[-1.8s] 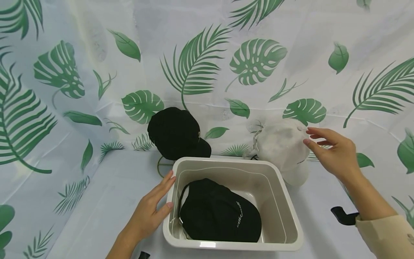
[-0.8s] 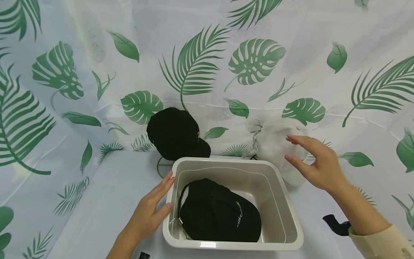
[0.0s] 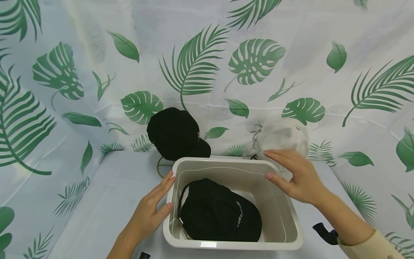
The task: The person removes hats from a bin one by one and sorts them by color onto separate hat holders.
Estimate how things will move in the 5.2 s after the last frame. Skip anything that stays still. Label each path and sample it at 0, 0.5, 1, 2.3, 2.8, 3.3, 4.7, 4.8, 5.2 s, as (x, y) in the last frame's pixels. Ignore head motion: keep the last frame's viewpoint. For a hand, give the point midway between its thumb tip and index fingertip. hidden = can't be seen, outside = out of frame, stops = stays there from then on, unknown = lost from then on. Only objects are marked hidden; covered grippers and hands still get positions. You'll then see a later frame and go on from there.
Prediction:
black baseball cap: (219, 212) (219, 212) (219, 212) (219, 212) (218, 211) (219, 210) (225, 203) (226, 202) (227, 199)
right hand: (270, 164) (254, 178) (242, 190) (229, 202) (232, 199) (236, 196) (245, 182) (246, 181) (249, 178)

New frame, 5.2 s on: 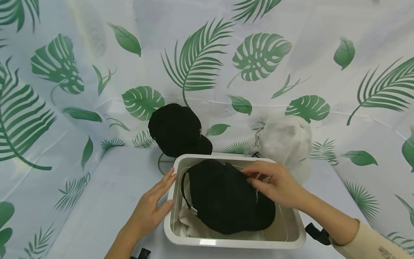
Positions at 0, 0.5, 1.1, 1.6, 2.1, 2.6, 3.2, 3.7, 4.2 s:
black baseball cap: (230, 198) (232, 193) (232, 183) (234, 173) (232, 156) (219, 133) (212, 115) (199, 110) (191, 111)
right hand: (252, 176) (256, 171) (260, 159) (265, 150) (263, 135) (257, 110) (248, 91) (233, 88) (221, 91)

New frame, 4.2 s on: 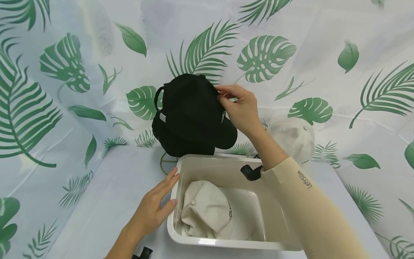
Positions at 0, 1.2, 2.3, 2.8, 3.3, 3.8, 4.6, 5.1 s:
black baseball cap: (196, 112) (187, 124) (183, 128) stops
right hand: (225, 92) (209, 106) (207, 113) (209, 115) (215, 112) (228, 106) (252, 120) (253, 144)

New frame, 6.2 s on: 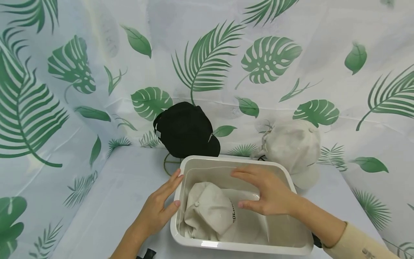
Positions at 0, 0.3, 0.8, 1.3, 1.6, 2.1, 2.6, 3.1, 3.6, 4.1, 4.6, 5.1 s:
white baseball cap: (222, 214) (222, 214) (222, 214) (222, 214) (222, 214) (222, 214) (221, 214) (221, 214) (222, 214) (224, 213) (229, 212) (232, 210)
right hand: (241, 188) (238, 194) (235, 197) (233, 202) (231, 206) (231, 206) (231, 206) (231, 206) (234, 205) (239, 199) (245, 194) (250, 191)

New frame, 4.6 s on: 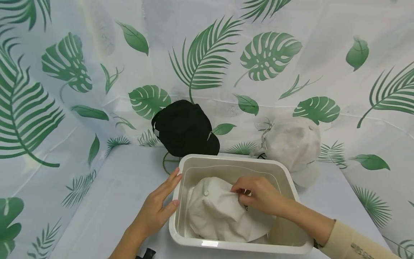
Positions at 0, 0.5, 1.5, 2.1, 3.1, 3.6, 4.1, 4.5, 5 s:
white baseball cap: (228, 212) (231, 210) (237, 204) (243, 198) (267, 170) (287, 153) (302, 131) (310, 125) (310, 129)
right hand: (244, 193) (250, 190) (258, 185) (266, 177) (300, 151) (327, 134) (345, 112) (352, 106) (349, 112)

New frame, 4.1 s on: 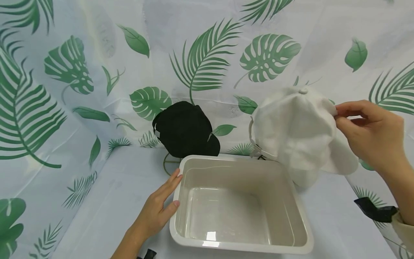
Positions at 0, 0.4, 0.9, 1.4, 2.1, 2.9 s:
white baseball cap: (301, 132) (309, 125) (309, 129) (308, 134) (304, 140) (299, 145)
right hand: (344, 113) (351, 107) (348, 113) (344, 121) (340, 131) (334, 140)

